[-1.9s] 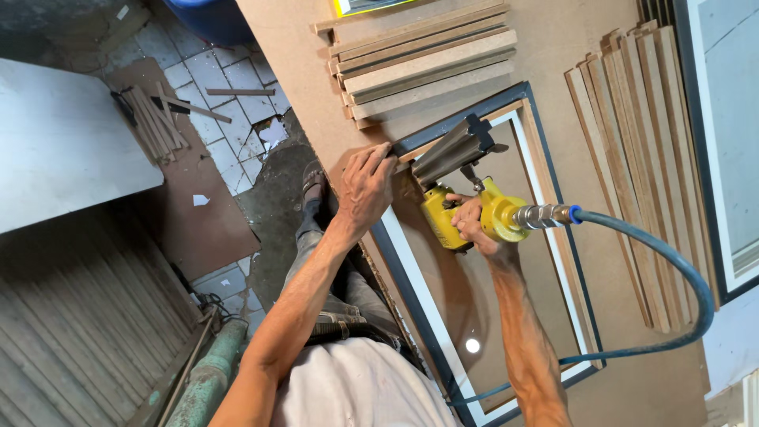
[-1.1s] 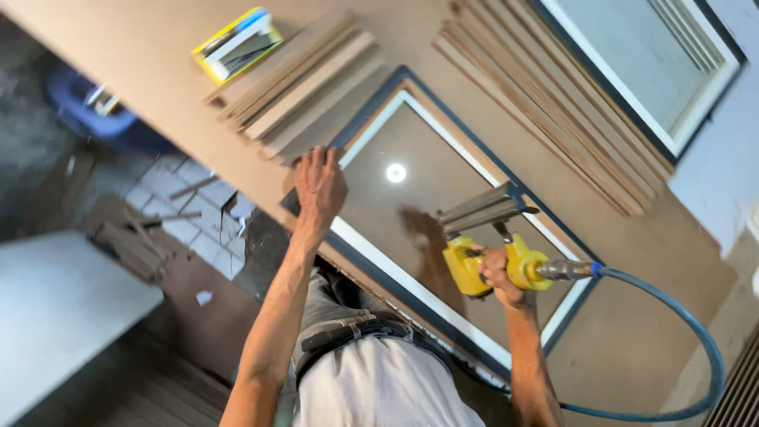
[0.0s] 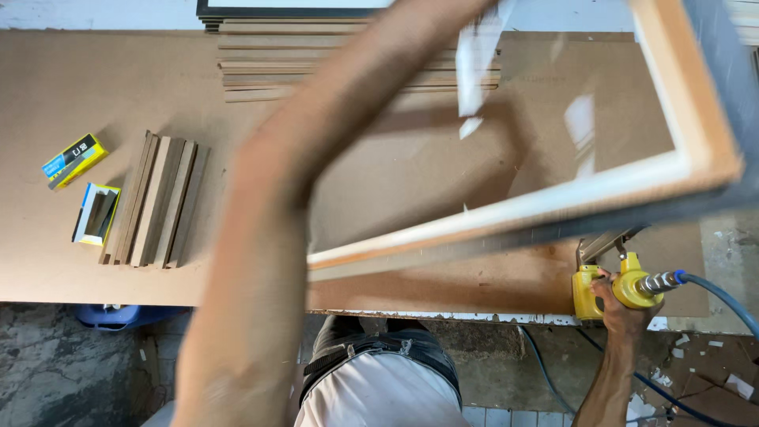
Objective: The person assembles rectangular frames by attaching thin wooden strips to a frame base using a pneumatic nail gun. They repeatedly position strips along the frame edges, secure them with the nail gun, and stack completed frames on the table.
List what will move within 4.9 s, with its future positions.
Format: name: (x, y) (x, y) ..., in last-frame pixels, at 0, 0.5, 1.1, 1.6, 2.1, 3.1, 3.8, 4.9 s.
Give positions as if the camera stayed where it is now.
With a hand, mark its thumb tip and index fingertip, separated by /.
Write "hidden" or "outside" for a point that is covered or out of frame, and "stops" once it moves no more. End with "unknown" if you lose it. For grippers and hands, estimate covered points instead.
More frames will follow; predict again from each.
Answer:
yellow pneumatic nail gun: (611, 279) (621, 289) (629, 295) (623, 294) (622, 289) (525, 212) (477, 214) (387, 198)
black and white glazed frame: (510, 113) (360, 220) stops
short wooden strip: (694, 83) (519, 230) stops
long wooden strip: hidden (365, 101) (358, 106) (368, 161) (371, 158) (360, 157) (364, 156) (347, 140)
left hand: (639, 72)/(631, 73) (496, 170)/(512, 168) (386, 112)/(382, 99) (393, 172)/(393, 163) (396, 168)/(398, 161) (404, 173)/(408, 165) (406, 171)/(411, 166) (314, 159)/(318, 153)
right hand: (599, 279)/(618, 274) (615, 293)/(631, 291) (622, 292)/(636, 295) (613, 293)/(629, 292) (609, 296)/(614, 295) (525, 221)/(530, 221) (471, 232)/(480, 225) (385, 216)/(393, 204)

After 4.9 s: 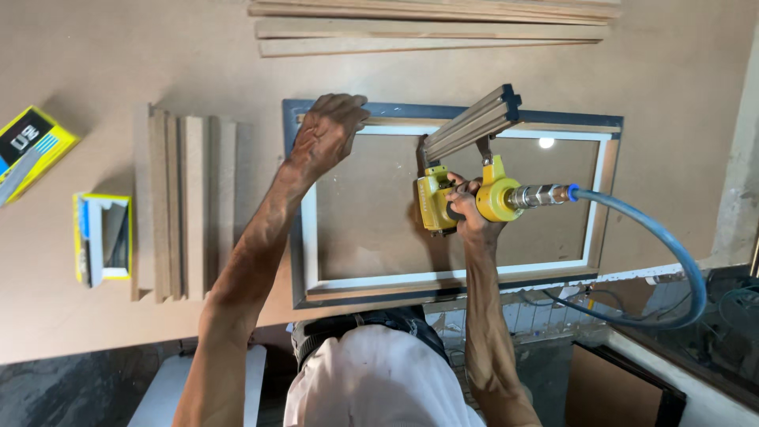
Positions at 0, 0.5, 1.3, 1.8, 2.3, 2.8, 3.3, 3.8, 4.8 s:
yellow pneumatic nail gun: (465, 178) (442, 175) (431, 149) (398, 135) (409, 134) (361, 107) (357, 106) (352, 183) (466, 173)
long wooden strip: (457, 125) (447, 122) (458, 146) (458, 146) (458, 146) (458, 146) (458, 146) (458, 146) (467, 143)
short wooden strip: hidden hidden (228, 200) (287, 203) (287, 195) (288, 192) (288, 191) (287, 203) (282, 181)
left hand: (366, 123)/(371, 116) (368, 123)/(378, 121) (237, 207)/(221, 191) (287, 189)/(278, 180) (298, 188)/(283, 173) (298, 184)/(286, 176) (299, 186)/(289, 180) (298, 232)/(285, 221) (278, 219)/(260, 204)
right hand: (461, 198)/(473, 186) (440, 192)/(451, 182) (429, 163)/(436, 158) (403, 157)/(410, 147) (414, 154)/(424, 152) (375, 136)/(387, 133) (371, 131)/(381, 132) (365, 204)/(375, 206) (479, 198)/(482, 187)

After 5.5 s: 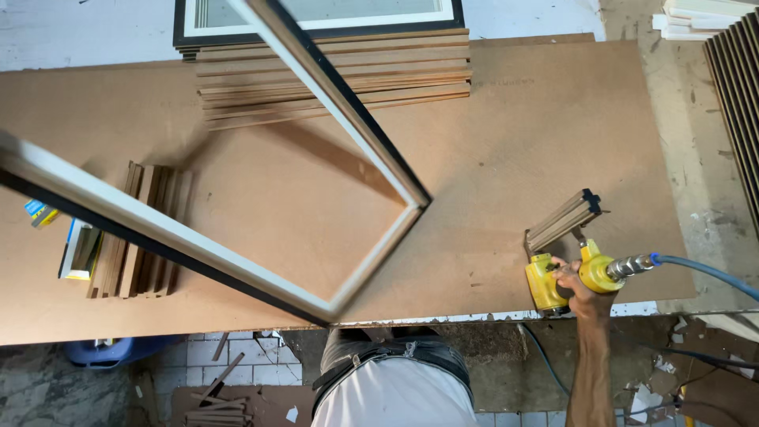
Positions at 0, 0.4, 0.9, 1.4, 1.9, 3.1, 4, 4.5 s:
yellow pneumatic nail gun: (567, 261) (559, 246) (574, 262) (582, 270) (573, 269) (556, 226) stops
black and white glazed frame: (225, 142) (369, 136) (364, 246) (364, 246) (364, 246) (348, 232) (89, 267) (4, 263)
short wooden strip: (382, 259) (312, 250) (231, 239) (231, 239) (231, 239) hidden hidden hidden
long wooden strip: (326, 95) (384, 225) (368, 315) (368, 315) (368, 315) hidden hidden hidden
short wooden strip: (355, 154) (499, 82) (505, 238) (505, 238) (505, 238) hidden hidden hidden
long wooden strip: hidden hidden (362, 121) (357, 127) (347, 164) hidden hidden hidden
left hand: (191, 85)/(174, 30) (476, 56)/(484, 48) (463, 184)/(468, 165) (382, 125)/(377, 113) (353, 168)/(361, 158) (218, 255)/(195, 234) outside outside
right hand: (564, 271)/(575, 265) (558, 254)/(567, 250) (576, 273)/(584, 271) (587, 281)/(595, 283) (574, 281)/(581, 282) (479, 253)/(487, 251) (317, 274)/(316, 273) (205, 211)/(197, 206)

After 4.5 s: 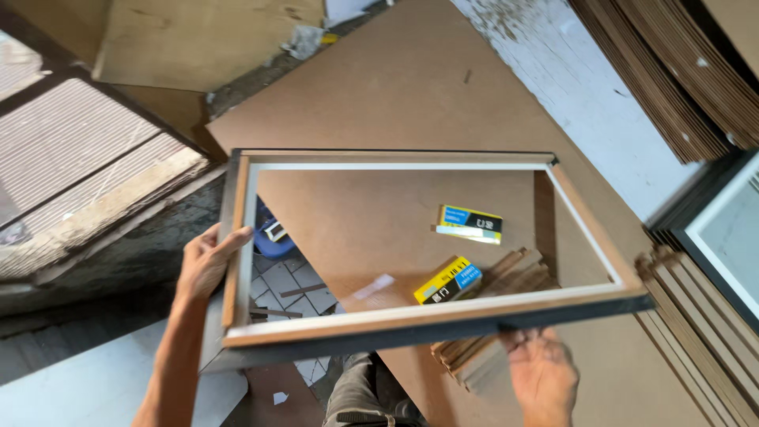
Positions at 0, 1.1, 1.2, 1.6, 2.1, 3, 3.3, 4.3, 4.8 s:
black and white glazed frame: (421, 243) (366, 90) (367, 86) (377, 120) (396, 185) stops
black and white glazed frame: (729, 249) (729, 249) (729, 249) (729, 249) outside outside outside outside outside
left hand: (251, 230)/(249, 227) (260, 156)/(242, 169) (248, 160)/(222, 149) (509, 218)/(511, 207) (714, 260)/(719, 240) (482, 302)/(467, 300) (422, 316)/(408, 318) (435, 357)/(430, 341) (496, 347)/(495, 318)
right hand: (551, 347)/(537, 323) (528, 230)/(535, 210) (577, 311)/(586, 294) outside outside outside outside outside outside

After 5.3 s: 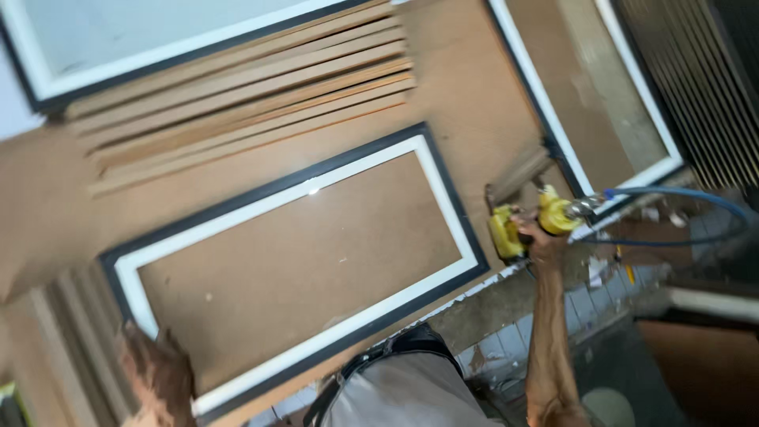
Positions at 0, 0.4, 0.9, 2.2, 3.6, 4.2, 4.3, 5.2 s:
yellow pneumatic nail gun: (528, 213) (521, 222) (516, 216) (519, 221) (419, 174) (333, 202) (333, 205) (219, 253)
long wooden strip: (249, 145) (249, 145) (249, 145) (265, 197) (269, 202) (261, 198) (262, 198) (231, 206)
left hand: (169, 331)/(132, 325) (163, 336)/(128, 335) (253, 170)/(246, 157) (287, 190)/(289, 178) (332, 181)/(333, 173) (289, 194)/(291, 187) (293, 193)/(295, 189) (188, 228)/(194, 222)
right hand: (527, 225)/(539, 209) (510, 229)/(518, 230) (517, 219)/(526, 217) (527, 214)/(533, 214) (435, 188)/(438, 186) (362, 217)/(367, 208) (363, 218)/(370, 206) (265, 255)/(268, 245)

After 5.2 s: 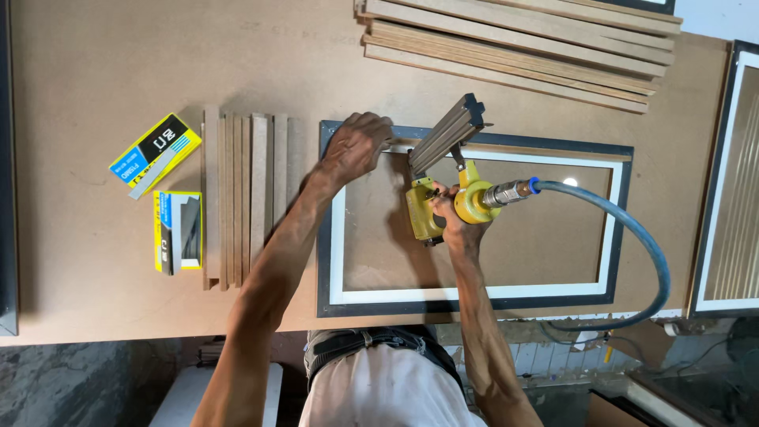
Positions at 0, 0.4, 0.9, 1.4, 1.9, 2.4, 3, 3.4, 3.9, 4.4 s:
yellow pneumatic nail gun: (445, 184) (449, 189) (448, 182) (420, 165) (414, 162) (414, 162) (391, 143) (392, 137) (388, 135) (393, 190)
short wooden strip: hidden hidden (290, 191) (270, 177) (271, 183) (319, 199) (327, 197) (325, 203) (326, 200) (333, 206)
left hand: (380, 137)/(387, 135) (386, 144)/(395, 141) (359, 146)/(358, 132) (278, 189)/(259, 176) (271, 182)/(257, 169) (324, 204)/(313, 187) (325, 192)/(318, 188) (326, 195)/(322, 192) (329, 196)/(324, 193) (330, 225)/(321, 216)
right hand: (441, 199)/(450, 193) (446, 203)/(459, 195) (443, 194)/(457, 182) (418, 174)/(427, 165) (408, 172)/(413, 164) (413, 173)/(418, 167) (400, 161)/(411, 161) (403, 149)/(414, 153) (409, 149)/(414, 150) (412, 202)/(423, 207)

